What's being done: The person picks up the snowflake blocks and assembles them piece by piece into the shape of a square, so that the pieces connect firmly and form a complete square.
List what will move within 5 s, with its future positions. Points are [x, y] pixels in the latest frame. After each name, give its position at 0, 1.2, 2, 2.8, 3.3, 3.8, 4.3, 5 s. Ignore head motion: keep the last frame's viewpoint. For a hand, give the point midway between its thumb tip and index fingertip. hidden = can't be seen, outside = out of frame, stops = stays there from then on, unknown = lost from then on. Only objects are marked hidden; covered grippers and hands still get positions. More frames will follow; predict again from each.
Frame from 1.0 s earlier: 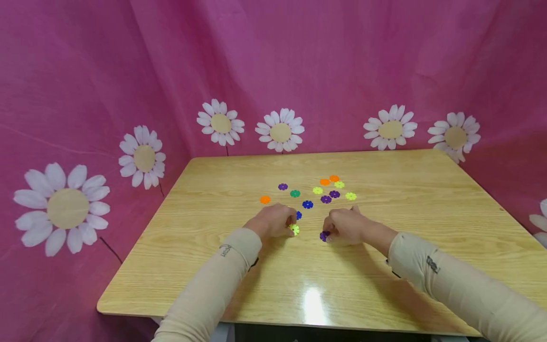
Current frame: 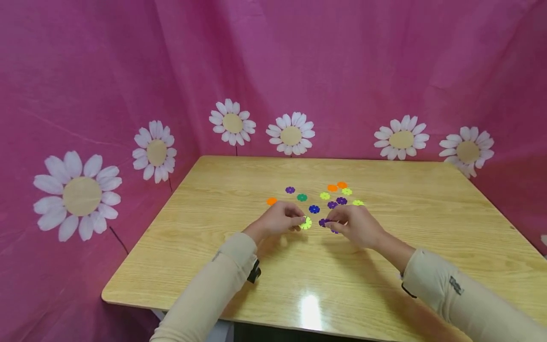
yellow-green snowflake block: [306, 223] [313, 220] [314, 216] [305, 211] [305, 212] stops
dark purple snowflake block: [324, 222] [320, 219] [319, 215] [306, 216] [314, 211] stops
light purple snowflake block: [334, 230] [334, 230] [334, 230] [334, 224] [335, 220] [327, 212] [326, 212] [325, 216]
left hand: [307, 217] [314, 212] [314, 211] [306, 205] [308, 208] stops
right hand: [328, 224] [324, 221] [322, 218] [332, 224] [337, 219] [331, 212] stops

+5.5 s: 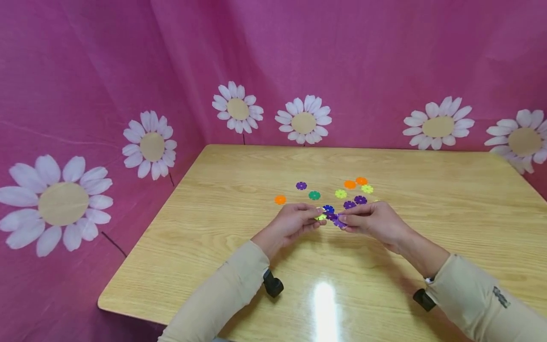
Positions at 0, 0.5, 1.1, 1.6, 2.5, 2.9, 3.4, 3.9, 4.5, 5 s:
yellow-green snowflake block: [321, 216] [309, 215] [308, 218] [312, 219] [309, 217] [310, 219] stops
dark purple snowflake block: [331, 216] [317, 212] [317, 218] stops
light purple snowflake block: [340, 221] [327, 213] [328, 219] stops
yellow-green snowflake block: hidden hidden [377, 204] [378, 212] [343, 220] stops
left hand: [324, 210] [312, 208] [312, 211] stops
right hand: [341, 215] [361, 204] [378, 205] [378, 212] [346, 222] stops

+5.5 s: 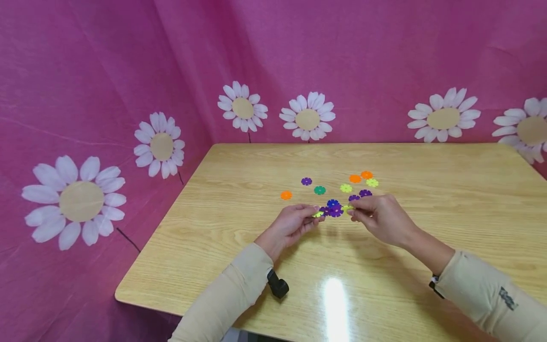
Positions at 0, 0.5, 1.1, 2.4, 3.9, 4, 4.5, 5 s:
yellow-green snowflake block: [318, 215] [317, 213] [314, 222] [306, 221] stops
dark purple snowflake block: [326, 211] [327, 210] [324, 217] [313, 214] [313, 217] stops
light purple snowflake block: [335, 211] [338, 211] [336, 216] [322, 210] [323, 215] stops
yellow-green snowflake block: [347, 208] [349, 207] [345, 210] [329, 203] [331, 207] stops
blue snowflake block: [333, 203] [333, 203] [333, 203] [336, 205] [344, 205] stops
left hand: [320, 207] [319, 205] [334, 209] [326, 203] [328, 208] stops
right hand: [348, 211] [348, 211] [347, 212] [336, 206] [346, 199] stops

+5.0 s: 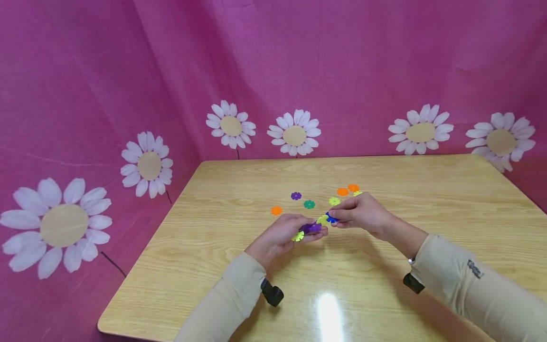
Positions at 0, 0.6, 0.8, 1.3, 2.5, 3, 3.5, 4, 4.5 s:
yellow-green snowflake block: [298, 236] [302, 241] [301, 250] [296, 254] [287, 252] [287, 252] [288, 253] [295, 254] [302, 255]
dark purple snowflake block: [306, 230] [310, 233] [307, 240] [301, 243] [292, 242] [292, 243] [293, 243] [298, 243] [304, 244]
light purple snowflake block: [315, 228] [317, 227] [313, 233] [307, 235] [297, 234] [297, 235] [297, 235] [301, 234] [306, 235]
yellow-green snowflake block: [322, 220] [323, 218] [318, 224] [311, 225] [301, 224] [301, 225] [300, 225] [304, 223] [308, 224]
blue snowflake block: [332, 219] [331, 214] [324, 220] [318, 219] [308, 219] [308, 220] [306, 219] [310, 217] [312, 218]
dark purple snowflake block: hidden hidden hidden hidden [340, 212] [332, 212] [316, 220] stops
left hand: [319, 219] [324, 216] [326, 213] [323, 214] [310, 215] [310, 215] [309, 216] [312, 215] [316, 215]
right hand: [332, 212] [331, 209] [324, 212] [318, 210] [340, 214] [333, 214] [319, 221] stops

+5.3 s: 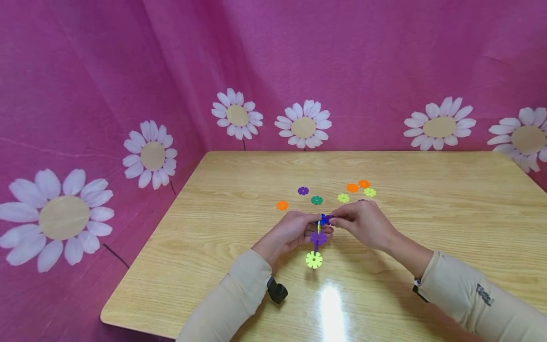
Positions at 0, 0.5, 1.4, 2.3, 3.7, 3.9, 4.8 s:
yellow-green snowflake block: [314, 259] [324, 270] [333, 268] [328, 264] [329, 264] [331, 266] [336, 272]
dark purple snowflake block: [316, 247] [323, 258] [329, 257] [325, 253] [326, 253] [329, 255] [332, 260]
light purple snowflake block: [318, 237] [321, 247] [326, 246] [322, 242] [322, 242] [324, 243] [328, 248]
yellow-green snowflake block: [319, 226] [319, 234] [321, 234] [317, 232] [317, 231] [319, 233] [324, 236]
blue snowflake block: [324, 220] [318, 227] [319, 229] [314, 226] [314, 225] [317, 226] [321, 229]
dark purple snowflake block: hidden hidden hidden [364, 205] [348, 214] [345, 218] [340, 221]
right hand: [332, 219] [329, 222] [330, 220] [369, 201] [351, 212] [348, 215] [344, 219]

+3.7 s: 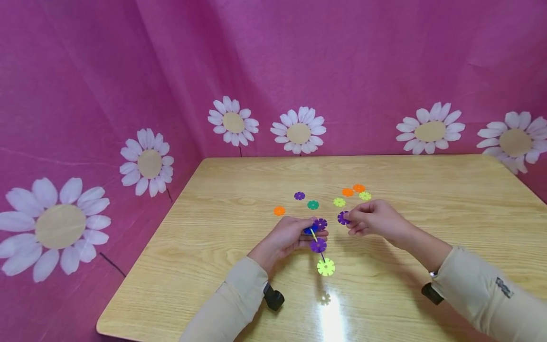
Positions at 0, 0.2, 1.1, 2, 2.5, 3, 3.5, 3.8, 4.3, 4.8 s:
yellow-green snowflake block: [326, 267] [328, 269] [333, 275] [327, 275] [326, 275] [327, 271] [334, 266] [344, 274] [354, 268] [353, 263]
dark purple snowflake block: [323, 256] [325, 258] [329, 263] [325, 262] [324, 262] [325, 259] [329, 254] [336, 263] [344, 258] [342, 255]
light purple snowflake block: [319, 245] [321, 247] [325, 251] [321, 251] [321, 251] [321, 247] [325, 245] [329, 253] [335, 250] [332, 248]
yellow-green snowflake block: [314, 235] [316, 236] [321, 240] [317, 239] [317, 240] [317, 236] [320, 234] [320, 244] stops
dark purple snowflake block: [344, 218] [341, 221] [336, 224] [333, 223] [332, 221] [331, 220] [331, 219] [327, 226] [326, 223] [324, 222]
right hand: [346, 215] [344, 218] [339, 222] [336, 222] [334, 222] [333, 218] [332, 216] [327, 221] [328, 219] [341, 203]

